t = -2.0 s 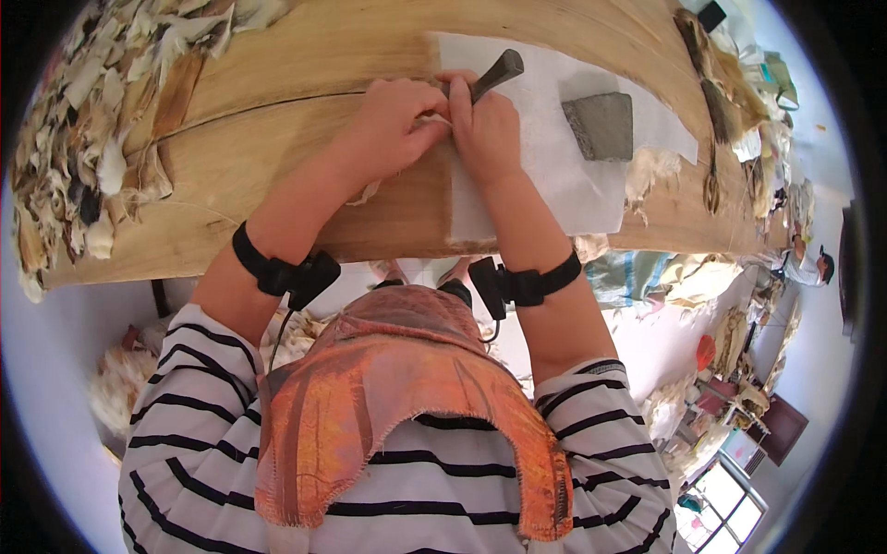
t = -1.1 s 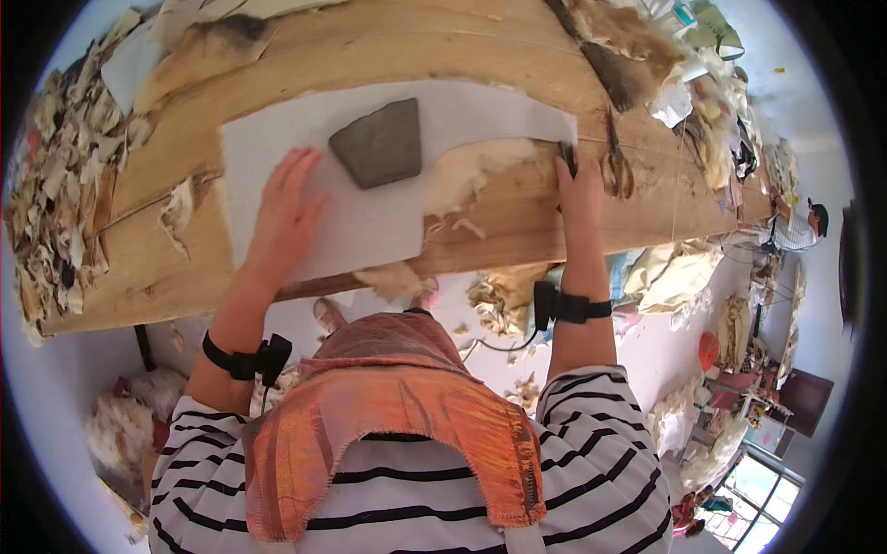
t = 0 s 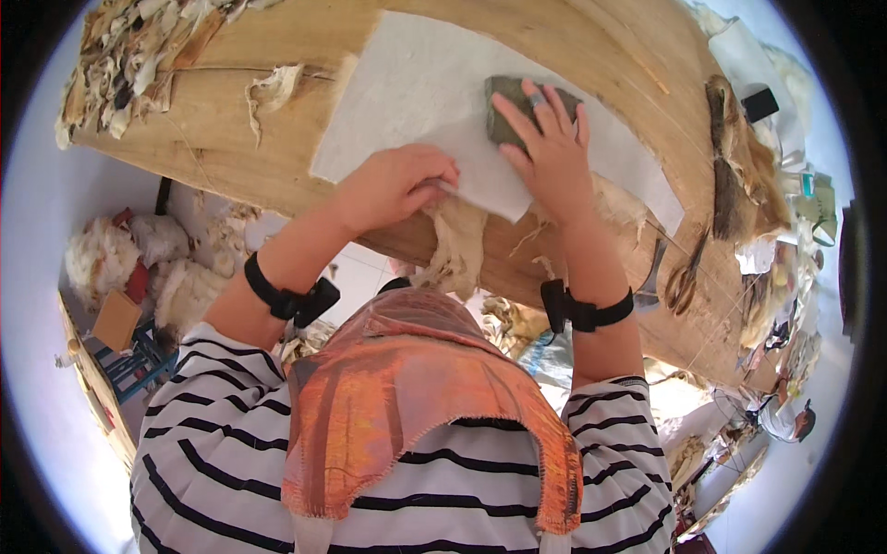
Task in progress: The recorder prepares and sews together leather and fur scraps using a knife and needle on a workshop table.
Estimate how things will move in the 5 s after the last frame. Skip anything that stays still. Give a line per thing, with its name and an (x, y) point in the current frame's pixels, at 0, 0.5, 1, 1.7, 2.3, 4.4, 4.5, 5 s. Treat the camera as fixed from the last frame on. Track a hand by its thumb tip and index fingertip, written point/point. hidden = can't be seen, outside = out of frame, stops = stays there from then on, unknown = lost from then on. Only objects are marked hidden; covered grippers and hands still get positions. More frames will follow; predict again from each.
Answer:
dark metal leather knife with wide blade: (651, 277) (651, 277) (651, 277) (644, 274) (696, 252) (628, 281) (635, 286) (689, 293)
white paper pattern sheet: (457, 118) (458, 102) (455, 100) (455, 100) (475, 113) (481, 140) (481, 140) (437, 105)
long ragged cream fur piece: (464, 235) (559, 200) (562, 196) (551, 191) (529, 186) (557, 182) (595, 190) (557, 127)
left hand: (442, 198)/(456, 176) (493, 186)/(511, 178) (486, 190)/(523, 182) (442, 251)/(456, 236) (418, 127)/(431, 124) (523, 224)/(541, 197) (585, 218)/(604, 192) (595, 128)/(589, 118)
right hand: (506, 151)/(500, 105) (443, 234)/(448, 207) (429, 279)/(430, 267) (649, 241)/(663, 240) (718, 211)/(709, 196) (615, 281)/(619, 258) (622, 289)/(627, 266) (675, 287)/(688, 273)

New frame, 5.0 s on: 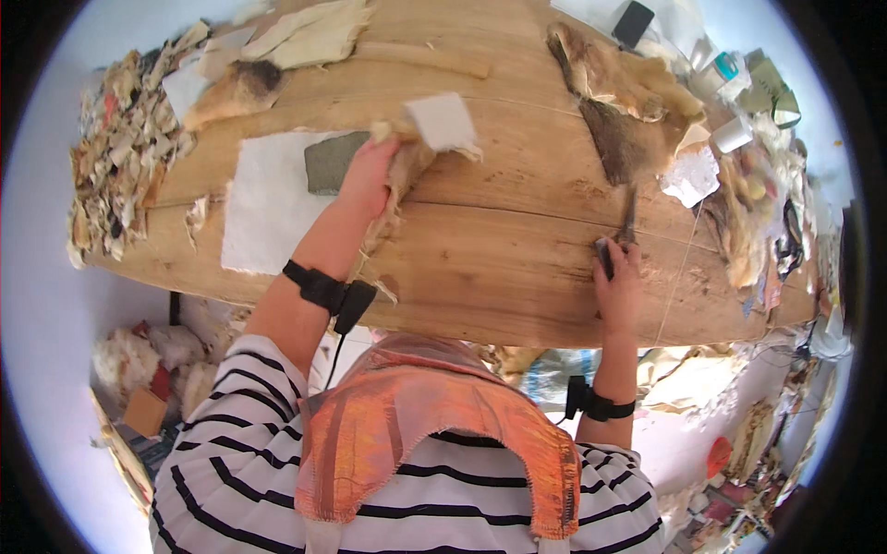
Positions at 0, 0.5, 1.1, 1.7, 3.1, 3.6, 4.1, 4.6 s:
dark metal leather knife with wide blade: (606, 259) (612, 245) (530, 218) (455, 206) (509, 87) (448, 157) stops
white paper pattern sheet: (291, 194) (288, 198) (310, 202) (290, 203) (332, 212) stops
long ragged cream fur piece: (406, 166) (411, 169) (388, 234) stops
left hand: (411, 152)/(415, 145) (387, 140)/(417, 144) (313, 262)/(317, 237) (313, 257)/(312, 249) (472, 226)/(463, 200) (463, 228)/(460, 219) (468, 229)/(462, 215) (463, 227)/(458, 212)
right hand: (596, 261)/(606, 239) (605, 248)/(616, 229) (518, 220)/(520, 193) (450, 218)/(447, 194) (473, 88)/(451, 93) (433, 168)/(426, 179) stops

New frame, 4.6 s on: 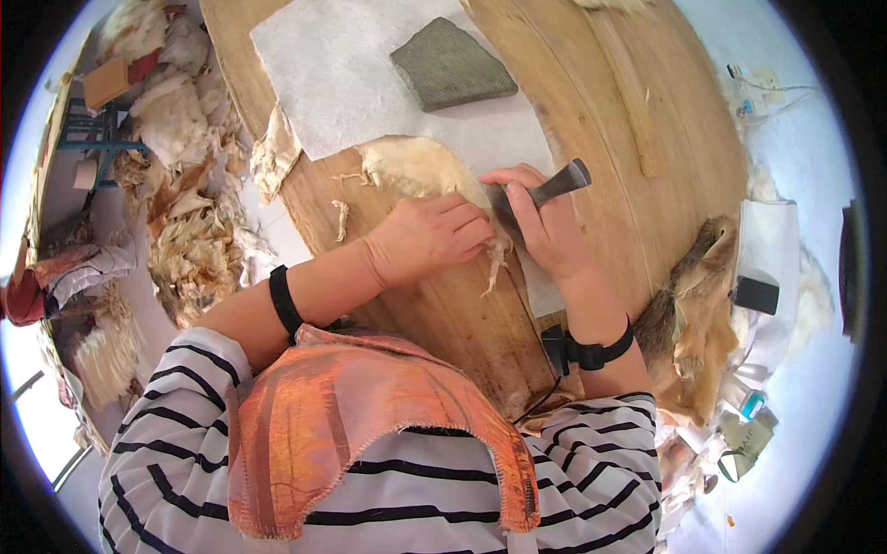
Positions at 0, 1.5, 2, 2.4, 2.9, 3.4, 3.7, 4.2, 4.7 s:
dark metal leather knife with wide blade: (534, 194) (507, 184) (503, 142) (449, 107) (611, 75) (561, 70) (437, 74) (445, 60) (461, 123)
white paper pattern sheet: (388, 97) (388, 97) (388, 97) (373, 58) (398, 9) (444, 39) stops
long ragged cream fur piece: (413, 163) (411, 168) (409, 156) (409, 156) (409, 156) (409, 156) (409, 156) (409, 156) (364, 112)
left hand: (472, 247)/(484, 234) (458, 246)/(466, 232) (416, 246)/(446, 216) (336, 157)/(364, 118) (427, 66)/(432, 64) (387, 161)/(382, 79) (421, 202)/(437, 175) (444, 208)/(452, 154) (423, 193)/(434, 180)
right hand: (512, 186)/(493, 183) (479, 188)/(471, 179) (456, 144)/(465, 159) (442, 127)/(438, 90) (570, 5)/outside (572, 9)/(547, 3) (424, 55)/(397, 75) (450, 28)/(411, 55) (422, 115)/(406, 118)

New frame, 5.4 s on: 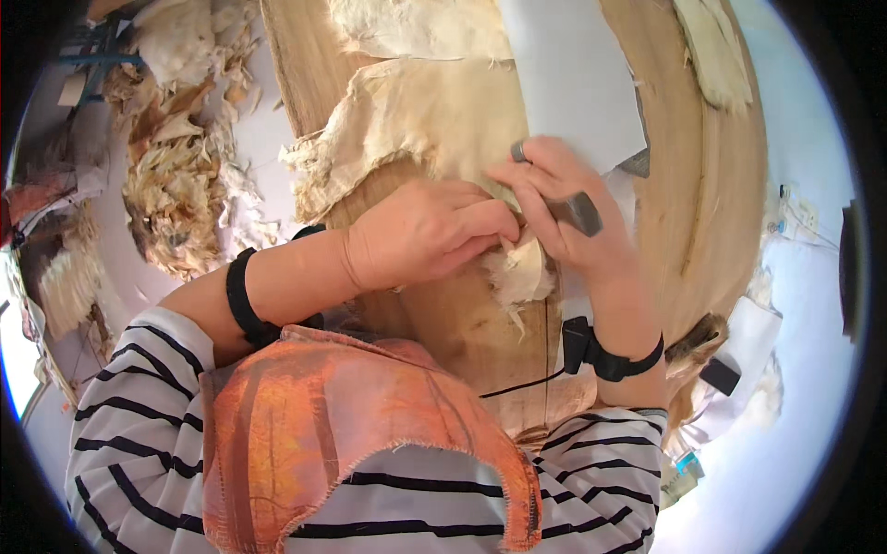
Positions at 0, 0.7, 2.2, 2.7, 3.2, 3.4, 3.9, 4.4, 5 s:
dark metal leather knife with wide blade: (568, 212) (493, 73) outside outside outside outside (496, 12) (526, 336) (513, 373)
long ragged cream fur piece: (443, 132) (434, 131) (439, 174) (439, 174) (439, 174) (439, 174) (439, 174) (456, 188) (416, 162)
small cream fur trimming: hidden hidden hidden (357, 38) (371, 56) (374, 60) (210, 8) hidden hidden
left hand: (488, 240)/(504, 234) (463, 266)/(479, 263) (366, 36)/(375, 51) (353, 40)/(359, 58) (356, 51)/(362, 63) (356, 49)/(361, 62) (224, 28)/(252, 35) (404, 144)/(423, 116) (364, 90)/(369, 79)
right hand: (517, 192)/(509, 178) (432, 67)/(434, 69) outside/(344, 11) outside/(352, 14) (382, 15)/(407, 30) (392, 24)/(416, 40) (446, 14)/(448, 56) (512, 323)/(551, 311) (511, 234)/(527, 224)

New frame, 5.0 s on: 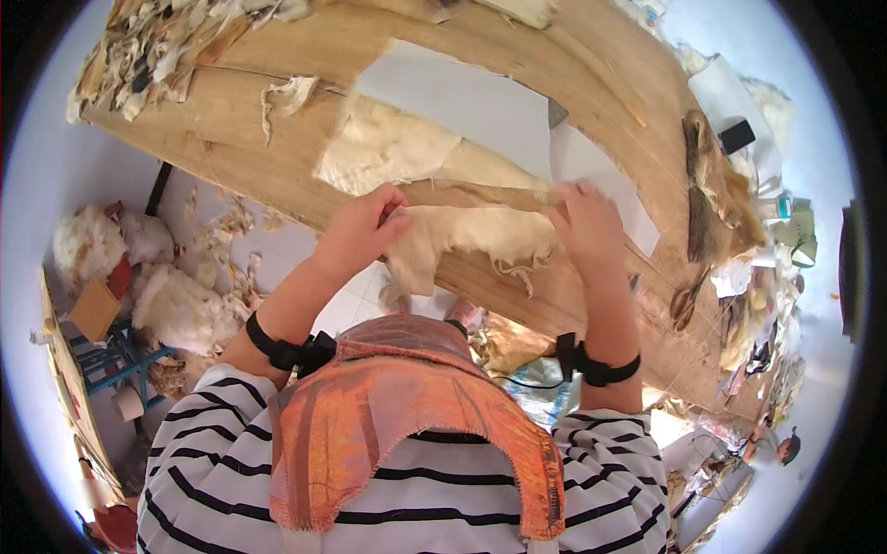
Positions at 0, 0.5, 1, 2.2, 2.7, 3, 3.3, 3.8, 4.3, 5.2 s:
dark metal leather knife with wide blade: (633, 284) (633, 284) (633, 284) (419, 229) (404, 223) (394, 227) (422, 208) (515, 287) (625, 313) (625, 313)
long ragged cream fur piece: (471, 230) (436, 227) (453, 201) (436, 156) (428, 149) (412, 152) (412, 152) (412, 152) (478, 200) (456, 208)
left hand: (409, 222)/(402, 215) (393, 222)/(383, 219) (375, 192)/(371, 184) (389, 198)/(386, 194) (385, 201)/(386, 195) (389, 198)/(388, 195) (390, 196)/(383, 194) (335, 186)/(346, 184) (385, 224)/(383, 192) (390, 222)/(396, 196)
right hand: (545, 215)/(547, 202) (470, 167)/(454, 138) (533, 210)/(546, 198) (427, 208)/(413, 197) (404, 201)/(413, 187) (391, 207)/(398, 195) (414, 192)/(418, 188) (542, 260)/(515, 275) (582, 249)/(598, 225) (481, 227)/(487, 183)

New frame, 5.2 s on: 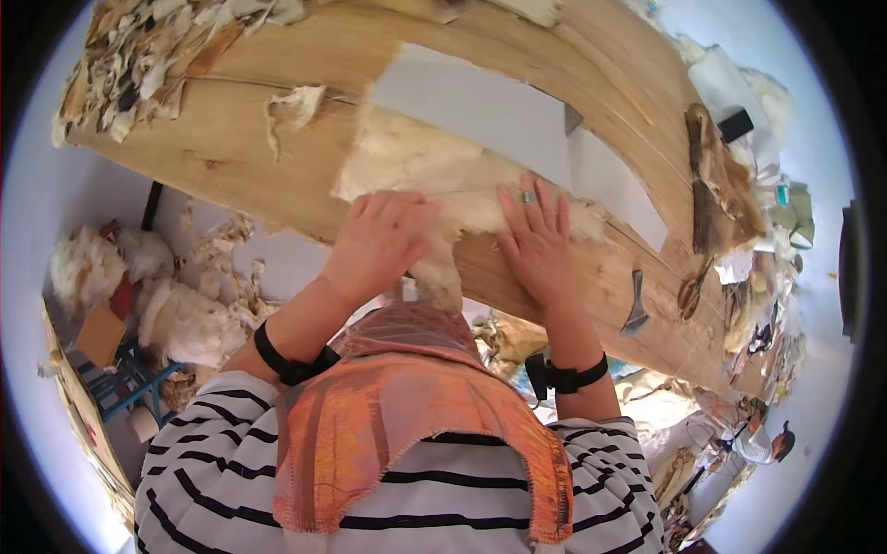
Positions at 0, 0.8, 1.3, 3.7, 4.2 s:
long white sewing thread: hidden hidden hidden (637, 261) (525, 89)
left hand: (412, 236)/(418, 210) (466, 259)/(474, 200) (399, 212)/(392, 185) (411, 247)/(409, 262) (191, 140)/(200, 153)
right hand: (501, 233)/(505, 189) (729, 279)/(726, 272) (731, 196)/(727, 187) (796, 355)/(800, 341) unknown

